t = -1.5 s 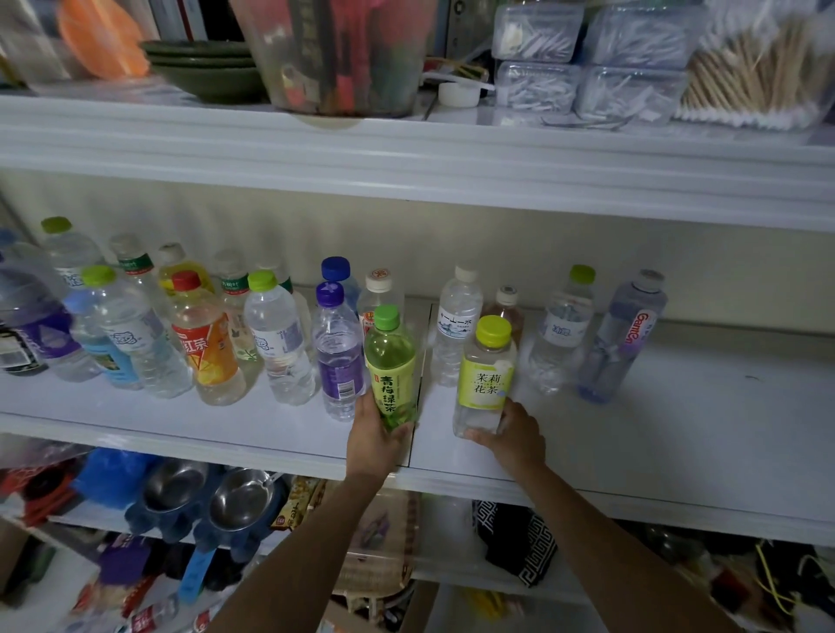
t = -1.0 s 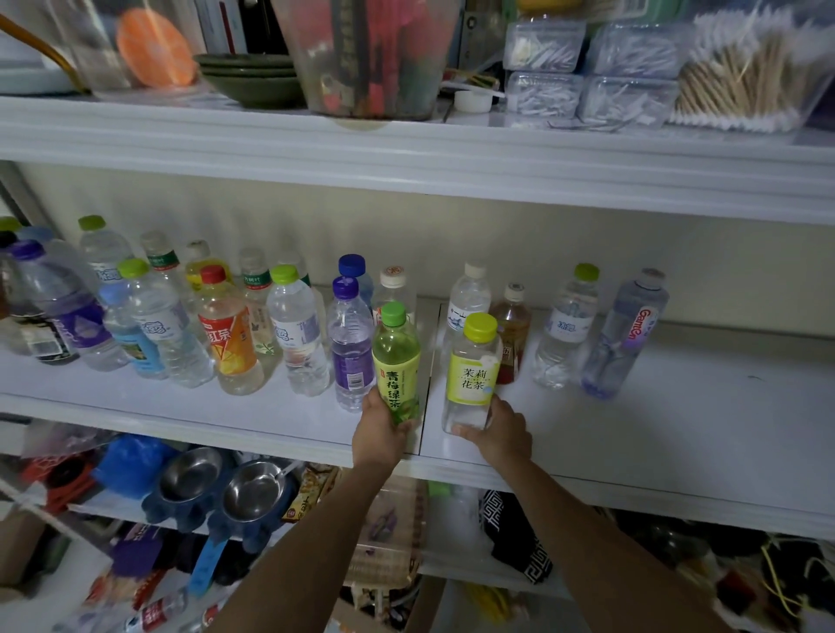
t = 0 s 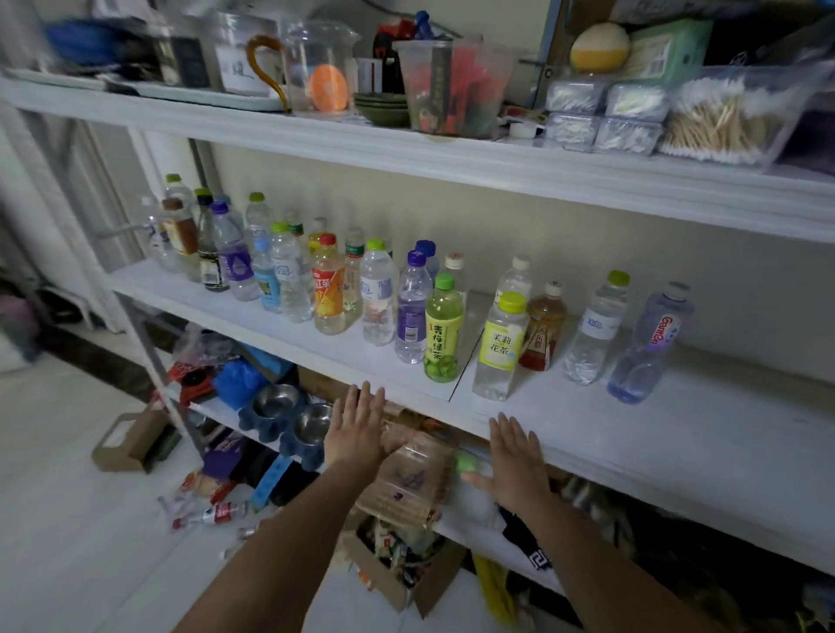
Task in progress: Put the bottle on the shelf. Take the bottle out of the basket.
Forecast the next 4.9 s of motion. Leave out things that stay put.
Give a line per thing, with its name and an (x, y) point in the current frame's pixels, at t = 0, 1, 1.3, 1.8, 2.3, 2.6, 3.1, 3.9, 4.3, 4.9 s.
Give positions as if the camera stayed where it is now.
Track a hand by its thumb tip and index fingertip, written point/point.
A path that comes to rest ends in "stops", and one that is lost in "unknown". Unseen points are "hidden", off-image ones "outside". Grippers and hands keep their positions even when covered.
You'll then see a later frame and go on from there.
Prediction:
right hand: (459, 466)/(493, 411) outside unknown

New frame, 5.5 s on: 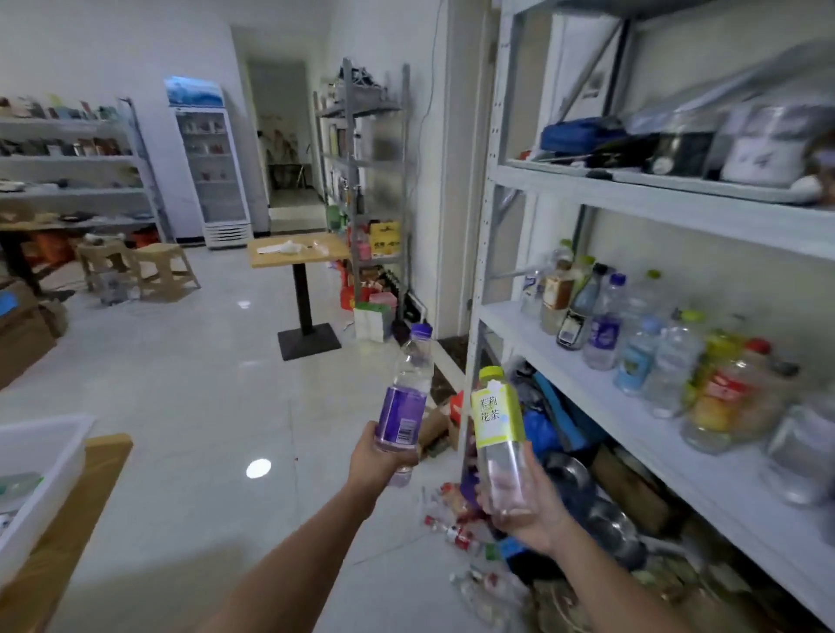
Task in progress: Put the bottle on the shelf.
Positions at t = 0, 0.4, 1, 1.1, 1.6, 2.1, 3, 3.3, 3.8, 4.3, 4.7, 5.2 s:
water bottle with purple label and cap: (406, 405) (723, 459) outside outside outside outside outside outside outside outside stops
jasmine tea bottle with yellow label: (501, 444) outside outside outside outside outside hidden outside outside outside stops
left hand: (420, 462)/(398, 430) (733, 533)/(706, 493) outside outside outside outside outside outside outside outside outside outside
right hand: (517, 441)/(478, 459) outside outside outside outside outside outside outside outside outside outside outside

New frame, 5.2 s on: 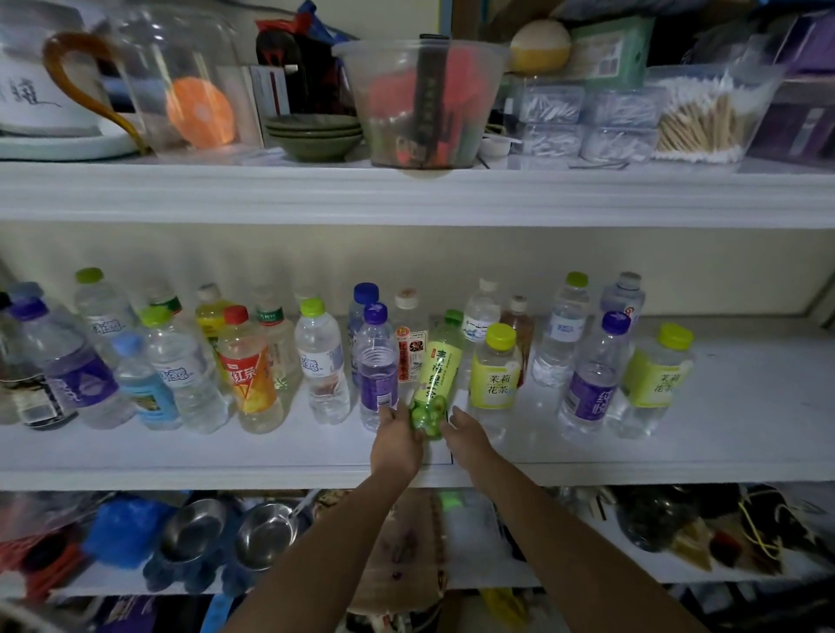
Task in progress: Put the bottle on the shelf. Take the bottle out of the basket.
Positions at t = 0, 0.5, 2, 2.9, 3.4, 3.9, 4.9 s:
green tea bottle with green cap: (436, 377) (434, 379) (422, 395) stops
left hand: (416, 430)/(407, 404) (420, 432)/(406, 418) (305, 593)/(255, 509) unknown
right hand: (442, 421)/(444, 413) (434, 429)/(434, 420) (397, 502)/(418, 438) unknown

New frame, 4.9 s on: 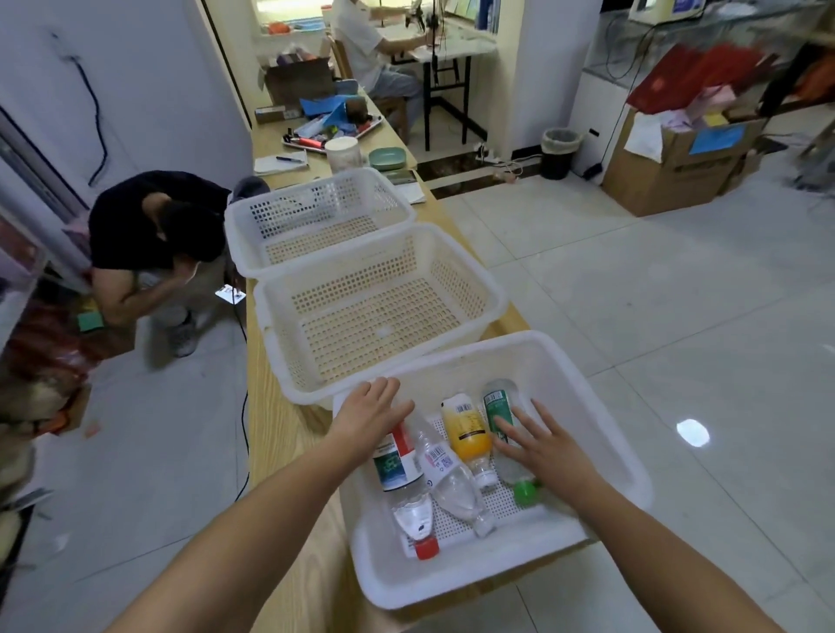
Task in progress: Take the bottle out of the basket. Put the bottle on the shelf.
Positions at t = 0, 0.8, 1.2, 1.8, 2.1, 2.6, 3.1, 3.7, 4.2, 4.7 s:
water bottle with red cap and red label: (403, 483) (381, 448) (395, 435) (407, 393) (444, 389) (521, 582) hidden hidden hidden hidden
clear bottle with green cap and green label: (509, 437) (532, 442) (514, 459) (518, 441) (543, 435) outside hidden hidden hidden hidden
left hand: (375, 430)/(406, 397) (334, 422)/(354, 384) (361, 473)/(342, 433) (420, 443)/(395, 432) (449, 450)/(434, 433) outside/(484, 622) unknown
right hand: (565, 495)/(512, 451) (512, 407)/(535, 413) (490, 503)/(524, 455) (497, 461)/(492, 453) (538, 494)/(512, 436) outside unknown

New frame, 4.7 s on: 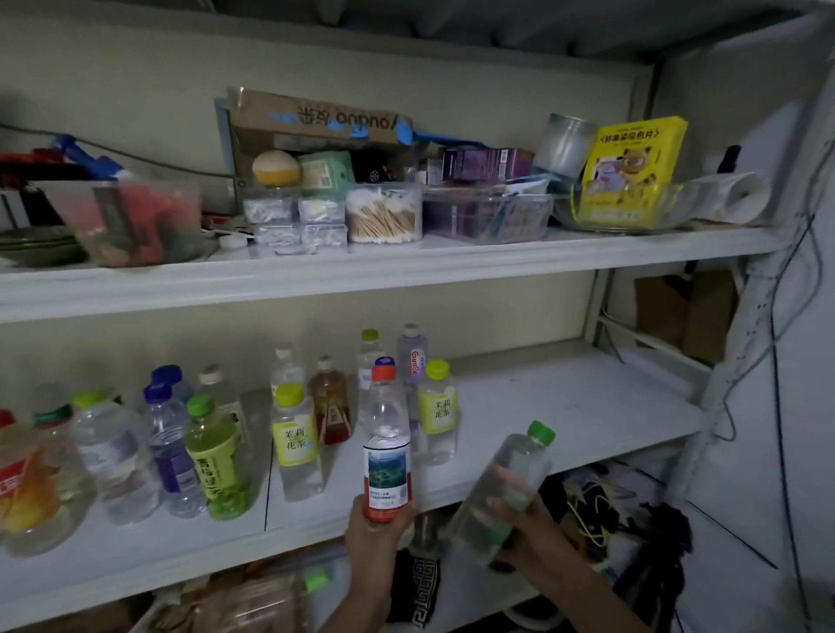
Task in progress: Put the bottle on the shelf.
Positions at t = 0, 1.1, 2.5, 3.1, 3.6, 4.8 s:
water bottle with red cap and red label: (386, 446) (492, 405) (470, 413) (478, 413) (479, 413) (459, 414)
clear bottle with green cap and green label: (504, 493) (540, 407) (519, 398) (521, 398) (521, 398) (514, 411)
left hand: (423, 507)/(391, 495) (534, 436)/(502, 429) (513, 437)/(472, 424) (516, 443)/(481, 412) (512, 451)/(485, 426) (491, 444)/(456, 432)
right hand: (485, 517)/(485, 479) (526, 435)/(544, 398) (524, 436)/(525, 407) (523, 434)/(524, 405) (524, 434)/(525, 405) (525, 449)/(518, 419)

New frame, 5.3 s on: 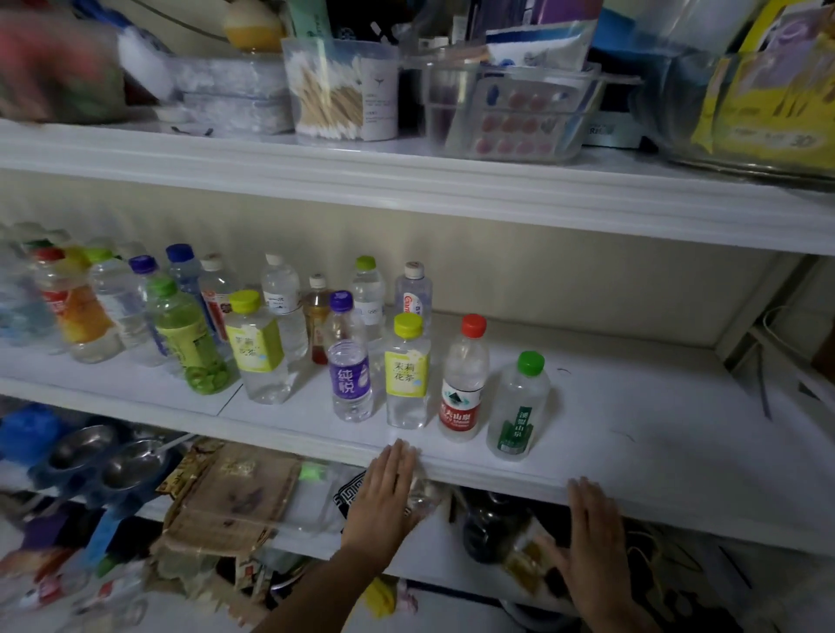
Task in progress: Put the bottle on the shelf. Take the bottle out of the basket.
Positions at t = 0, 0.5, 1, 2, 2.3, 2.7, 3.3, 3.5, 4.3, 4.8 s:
left hand: (431, 503)/(407, 449) outside unknown
right hand: (540, 516)/(568, 492) outside/(181, 571) outside unknown

